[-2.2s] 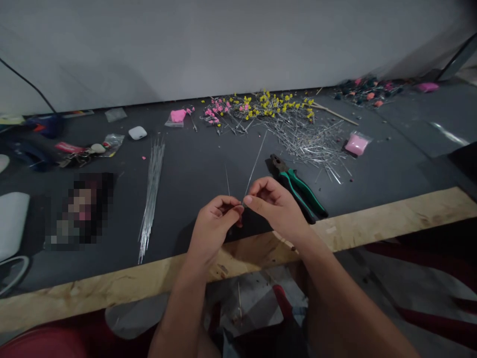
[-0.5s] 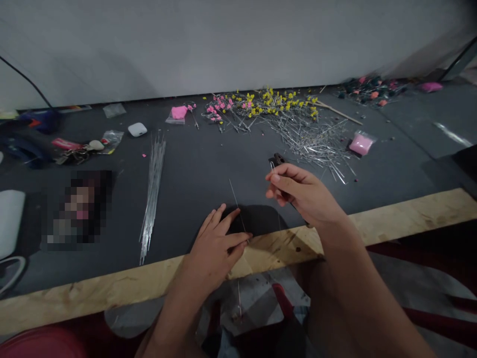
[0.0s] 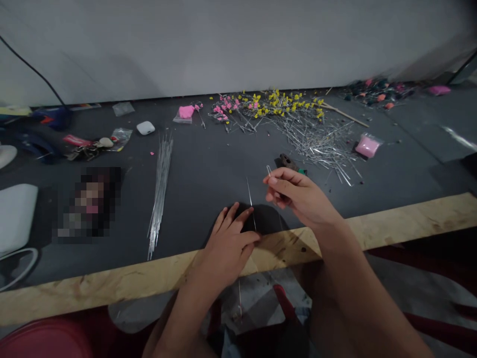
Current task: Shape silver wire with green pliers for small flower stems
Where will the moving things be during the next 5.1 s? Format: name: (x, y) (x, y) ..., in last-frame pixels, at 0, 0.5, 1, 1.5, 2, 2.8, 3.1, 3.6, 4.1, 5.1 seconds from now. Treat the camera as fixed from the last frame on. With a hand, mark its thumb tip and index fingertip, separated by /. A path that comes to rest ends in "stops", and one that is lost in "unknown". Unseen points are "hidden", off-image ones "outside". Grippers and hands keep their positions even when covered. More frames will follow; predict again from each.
long folded silver wire: (281, 206) (274, 209) (271, 224) (275, 234) (276, 232) (278, 233) (278, 234) (278, 238) (277, 239) (265, 214)
short thin silver wire: (253, 211) (246, 242) (252, 205) (256, 206) (252, 206) (252, 206) (254, 207) (253, 207) (247, 203) (249, 208)
left hand: (251, 239)/(261, 241) (243, 217)/(250, 219) (249, 209)/(250, 198) (253, 213)/(251, 203) (248, 210)/(253, 196) (248, 214)/(248, 203) (249, 213)/(249, 201) (249, 214)/(246, 198) (240, 206)/(245, 201) (244, 208)/(247, 206)
right hand: (268, 178)/(266, 183) (263, 187)/(261, 191) (262, 201)/(256, 196) (261, 216)/(258, 206) (255, 221)/(251, 211) (256, 215)/(254, 205) (259, 218)/(256, 204) (260, 217)/(254, 205) (255, 221)/(250, 209) (252, 212)/(253, 211)

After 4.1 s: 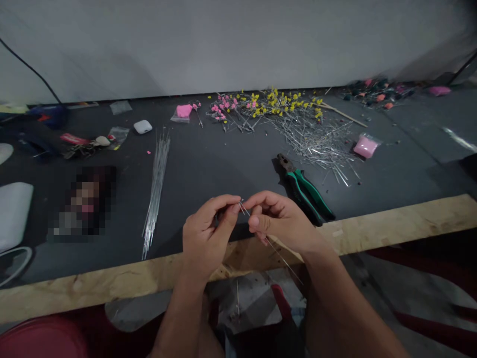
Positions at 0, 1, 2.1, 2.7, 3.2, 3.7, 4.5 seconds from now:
long folded silver wire: (270, 241) (258, 215) (269, 227) (283, 245) (292, 273) (309, 272) (298, 230)
short thin silver wire: (241, 204) (244, 209) (261, 221) (258, 221) (261, 228) (271, 220) (246, 181)
left hand: (234, 207)/(239, 202) (238, 209)/(241, 207) (259, 218)/(262, 229) (258, 222)/(260, 231) (265, 231)/(267, 237) (277, 223)/(280, 225) (241, 189)/(245, 196)
right hand: (248, 222)/(243, 210) (245, 213)/(246, 211) (265, 226)/(261, 225) (264, 218)/(263, 224) (268, 222)/(264, 226) (270, 214)/(273, 210) (304, 183)/(290, 182)

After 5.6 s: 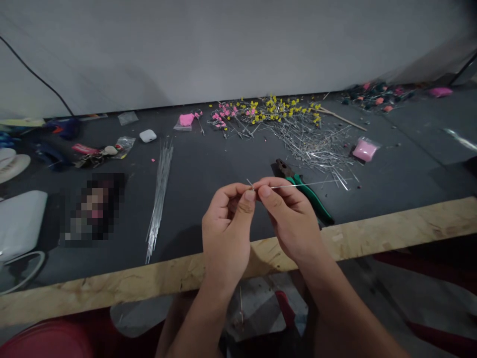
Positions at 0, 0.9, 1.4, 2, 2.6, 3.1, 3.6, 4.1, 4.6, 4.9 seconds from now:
long folded silver wire: (287, 186) (267, 197) (268, 201) (271, 201) (264, 201) (286, 191) (280, 184) (288, 183) (280, 194) (287, 183)
left hand: (252, 192)/(251, 192) (262, 202)/(263, 196) (263, 204)/(266, 204) (267, 204)/(267, 207) (256, 203)/(253, 220) (261, 217)/(263, 211) (260, 214)/(261, 201) (256, 210)/(250, 210) (252, 203)/(245, 211) (251, 218)/(257, 209)
right hand: (259, 190)/(253, 190) (262, 196)/(264, 202) (265, 203)/(266, 205) (268, 203)/(270, 206) (260, 205)/(260, 205) (265, 207)/(266, 211) (256, 206)/(260, 210) (252, 211)/(255, 211) (250, 214)/(246, 215) (250, 217)/(250, 217)

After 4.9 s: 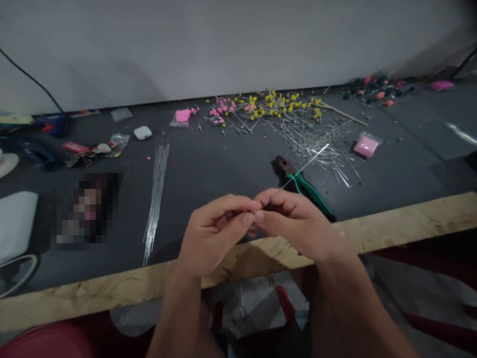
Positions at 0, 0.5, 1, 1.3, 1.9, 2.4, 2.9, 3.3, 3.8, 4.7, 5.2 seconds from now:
long folded silver wire: (291, 180) (290, 182) (281, 186) (281, 183) (267, 187) (268, 188) (277, 181) (278, 183) (275, 197) (268, 206) (281, 209)
left hand: (252, 218)/(259, 209) (244, 224)/(256, 220) (251, 202)/(251, 211) (250, 206)/(254, 209) (248, 227)/(253, 221) (243, 221)/(249, 211) (241, 204)/(241, 200) (245, 214)/(251, 209) (241, 227)/(245, 223) (233, 229)/(237, 222) (234, 233)/(236, 234)
right hand: (252, 217)/(252, 217) (254, 223)/(256, 225) (258, 205)/(257, 209) (257, 202)/(260, 207) (251, 221)/(255, 226) (246, 212)/(248, 214) (244, 201)/(248, 206) (249, 209)/(253, 215) (248, 222)/(248, 227) (243, 224)/(242, 228) (244, 226)/(241, 233)

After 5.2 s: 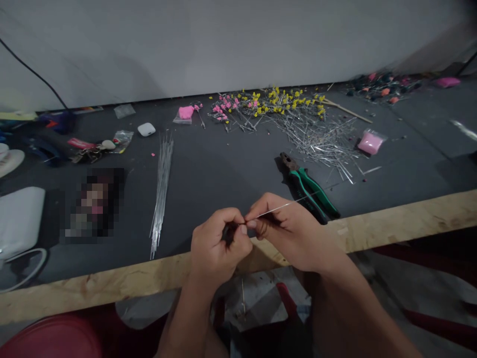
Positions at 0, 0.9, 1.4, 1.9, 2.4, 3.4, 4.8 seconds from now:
long folded silver wire: (287, 204) (274, 231) (274, 281) (251, 284) (285, 220) (284, 197) (267, 238)
left hand: (240, 227)/(242, 228) (242, 224)/(247, 228) (239, 230)/(246, 234) (235, 223)/(242, 230) (233, 205)/(231, 203) (246, 215)/(250, 220) (242, 213)/(250, 209)
right hand: (251, 220)/(248, 227) (262, 215)/(252, 227) (244, 238)/(246, 249) (238, 235)/(243, 246) (241, 227)/(241, 202) (250, 212)/(248, 217) (250, 220)/(255, 223)

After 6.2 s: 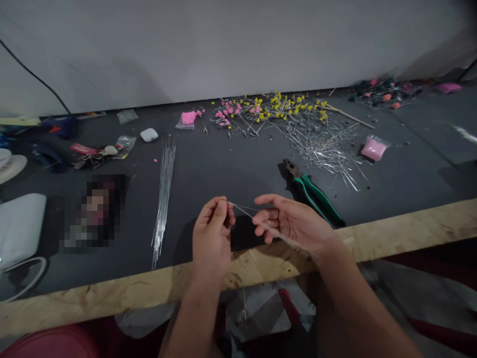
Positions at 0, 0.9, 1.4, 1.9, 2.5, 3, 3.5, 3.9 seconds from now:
long folded silver wire: (265, 224) (289, 186) (213, 193) (203, 217) (207, 216) (209, 224) (209, 196) (207, 195)
left hand: (226, 202)/(222, 200) (250, 223)/(256, 224) (253, 209)/(254, 210) (254, 211)/(255, 214) (257, 214)/(259, 205) (252, 217)/(256, 214) (243, 211)/(241, 213) (237, 208)/(238, 210)
right hand: (274, 198)/(258, 202) (253, 220)/(250, 223) (255, 214)/(256, 210) (258, 211)/(255, 211) (259, 206)/(256, 215) (256, 205)/(255, 219) (313, 201)/(320, 194) (310, 207)/(311, 193)

